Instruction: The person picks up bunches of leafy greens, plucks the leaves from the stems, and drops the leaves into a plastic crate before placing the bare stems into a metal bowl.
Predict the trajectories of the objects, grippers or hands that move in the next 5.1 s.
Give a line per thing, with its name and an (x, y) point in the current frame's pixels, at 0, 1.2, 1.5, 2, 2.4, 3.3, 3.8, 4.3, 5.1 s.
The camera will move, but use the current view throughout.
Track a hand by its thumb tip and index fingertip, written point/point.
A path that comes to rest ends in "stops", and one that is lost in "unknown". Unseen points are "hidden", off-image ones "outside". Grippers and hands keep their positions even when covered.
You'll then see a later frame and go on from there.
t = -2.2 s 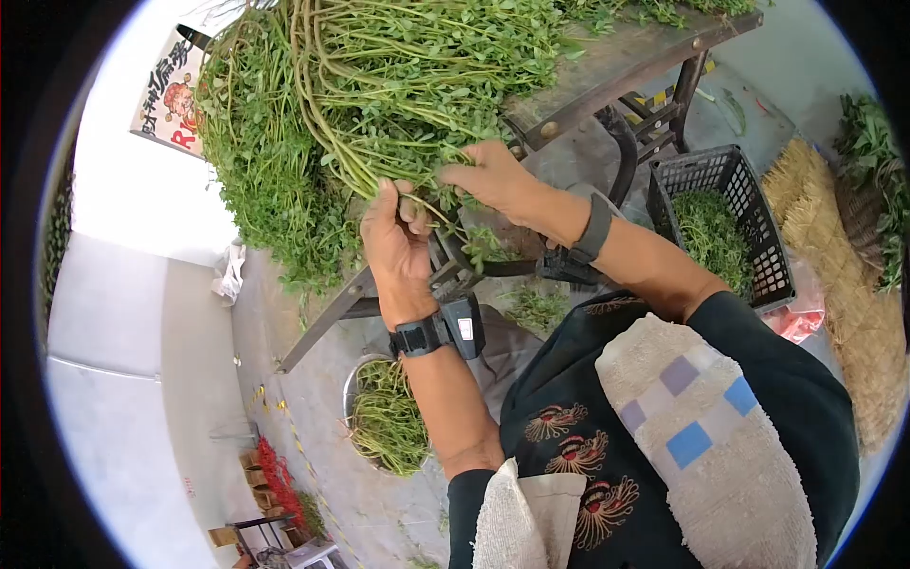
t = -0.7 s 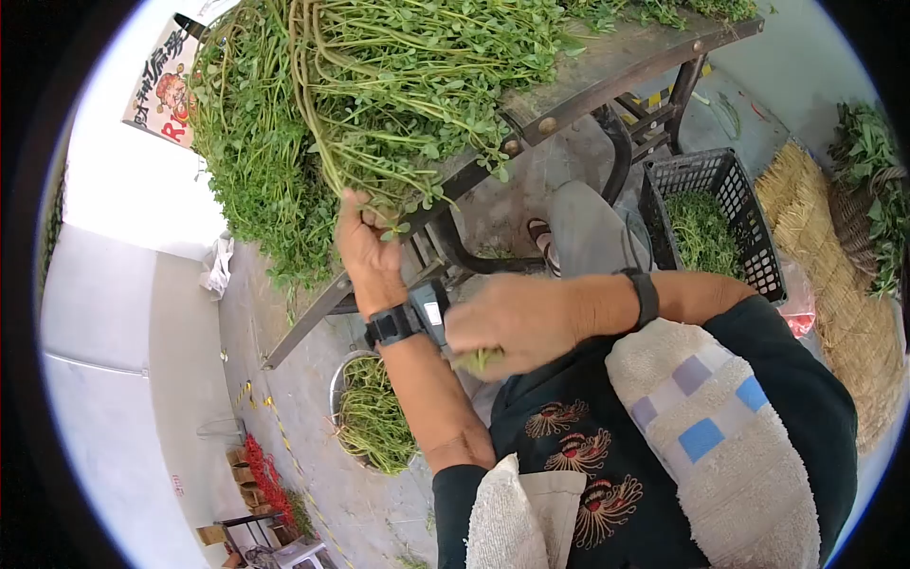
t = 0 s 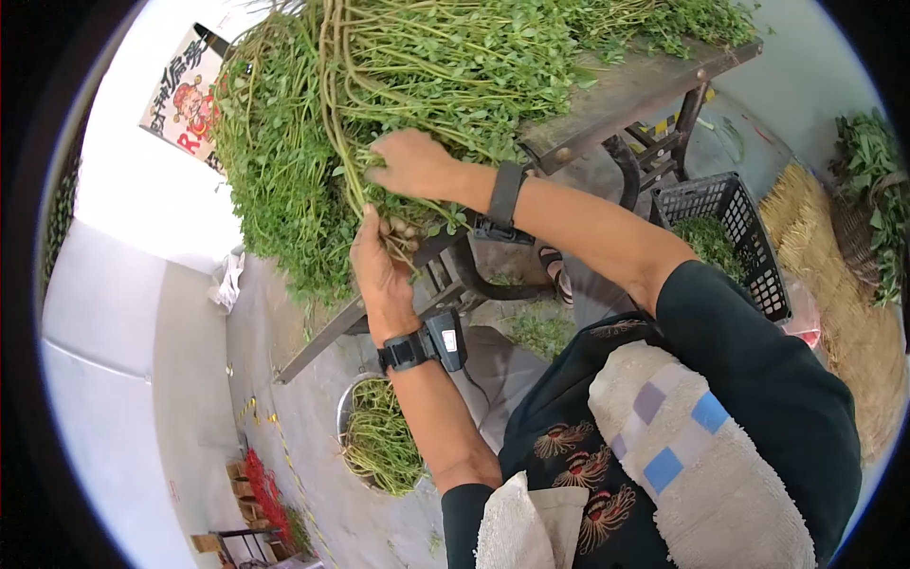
long-stemmed bunch of leafy greens: (350, 149) (362, 86) (366, 89) (363, 100) (365, 111) (372, 133) (366, 135) (367, 142) (362, 149)
handful of plucked leaves: (375, 159) (431, 166) (452, 111) hidden hidden (460, 203) (462, 201) (477, 183) (470, 186)
left hand: (365, 207)/(382, 228) (356, 94)/(367, 117) (340, 109)/(361, 109) (351, 128)/(363, 128) (360, 132)/(371, 133) (377, 142)/(393, 143) (387, 135)/(404, 140) (390, 136)/(410, 138) (387, 144)/(407, 148)
right hand: (370, 173)/(383, 161) (426, 179)/(420, 162) (438, 126)/(429, 112) (437, 115)/(435, 118) (445, 121)/(445, 126) (437, 221)/(435, 215) (439, 219)/(436, 217) (451, 184)/(446, 188) (451, 187)/(442, 193)

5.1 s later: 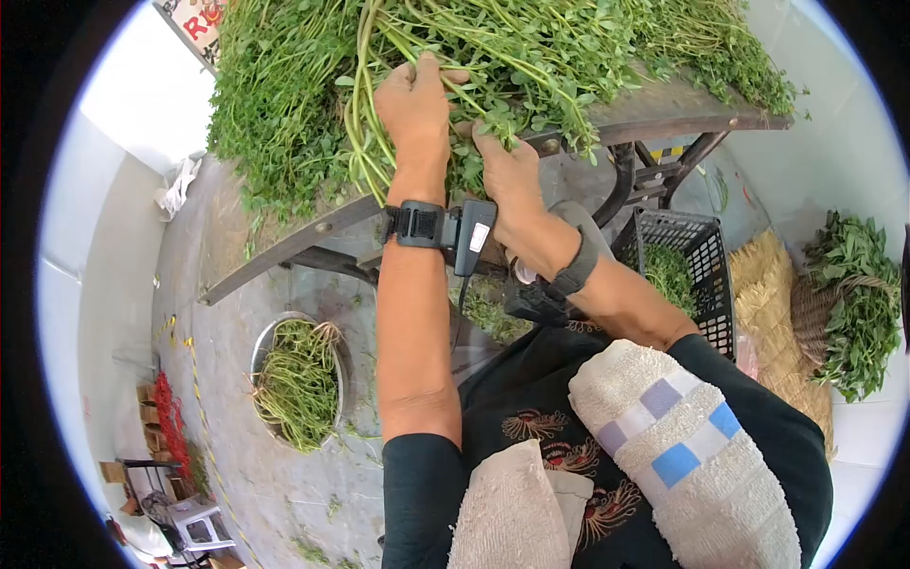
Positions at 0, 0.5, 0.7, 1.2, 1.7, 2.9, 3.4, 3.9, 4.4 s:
long-stemmed bunch of leafy greens: (401, 48) (428, 38) (435, 35) (422, 43) (415, 45) (424, 30) stops
handful of plucked leaves: (502, 131) (547, 127) (541, 122) (516, 126) (554, 135) (501, 75) (493, 91) (552, 115) (511, 128)
right hand: (482, 124)/(468, 127) (520, 106)/(499, 116) (514, 89)/(495, 101) (493, 98)/(482, 112) (534, 101)/(517, 112) (474, 78)/(482, 81) (462, 107)/(497, 111) (540, 88)/(526, 94) (493, 140)/(506, 136)

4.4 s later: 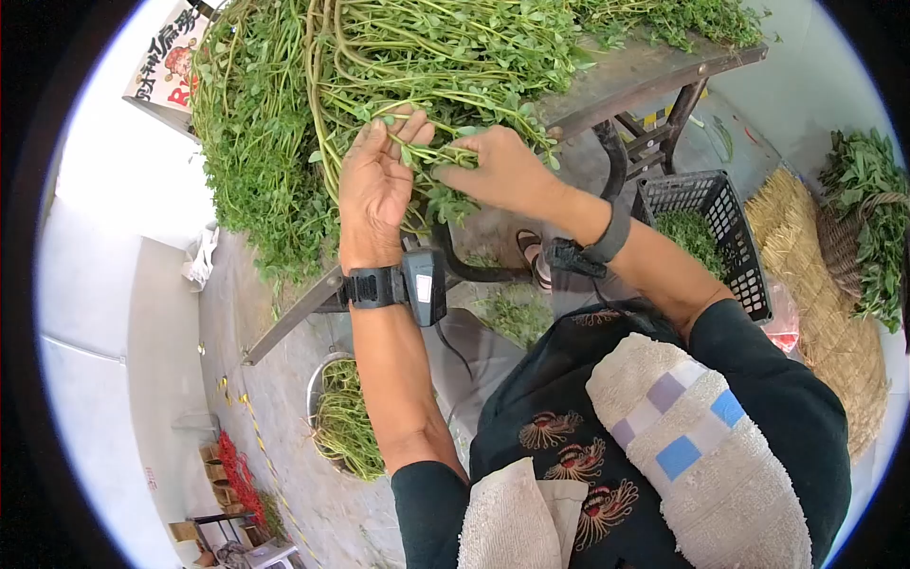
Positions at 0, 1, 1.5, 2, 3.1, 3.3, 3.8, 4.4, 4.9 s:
long-stemmed bunch of leafy greens: (353, 100) (354, 106) (356, 109) (354, 107) (353, 109) (352, 120) (346, 112) (342, 124) (342, 122)
handful of plucked leaves: (458, 156) (531, 176) (504, 180) (493, 189) (459, 165) (459, 231) (443, 157) (500, 159) (414, 142)
left hand: (377, 118)/(395, 111) (361, 134)/(377, 128) (373, 131)/(391, 127) (393, 129)/(403, 127) (387, 139)/(396, 144) (369, 145)/(379, 149) (361, 138)/(383, 141) (343, 153)/(358, 164) (356, 147)/(369, 158)
right hand: (442, 176)/(458, 164) (508, 152)/(497, 164) (462, 163)/(454, 162) (456, 178)/(448, 179) (451, 181)/(464, 178) (445, 217)/(449, 214) (430, 167)/(440, 157) (464, 118)/(470, 144) (395, 159)/(401, 158)

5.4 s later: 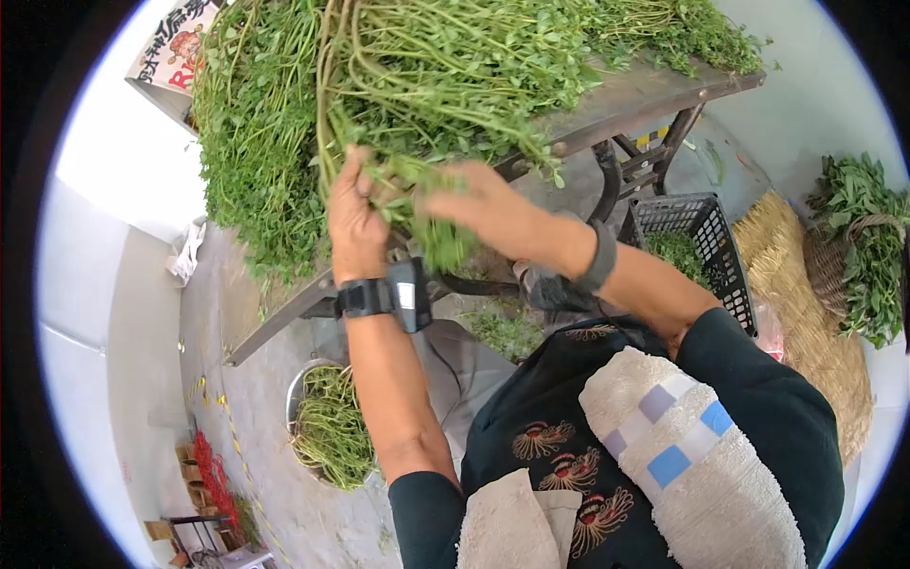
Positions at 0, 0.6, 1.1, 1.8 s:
long-stemmed bunch of leafy greens: (353, 125) (363, 111) (365, 72) (362, 75)
handful of plucked leaves: (445, 228) (685, 219) hidden hidden
left hand: (354, 143)/(368, 149) (439, 161)/(418, 148) (398, 89)/(399, 100) (375, 105)/(397, 108)
right hand: (424, 205)/(418, 214) (681, 217)/(690, 202) (623, 201)/(622, 193) (442, 121)/(435, 112)

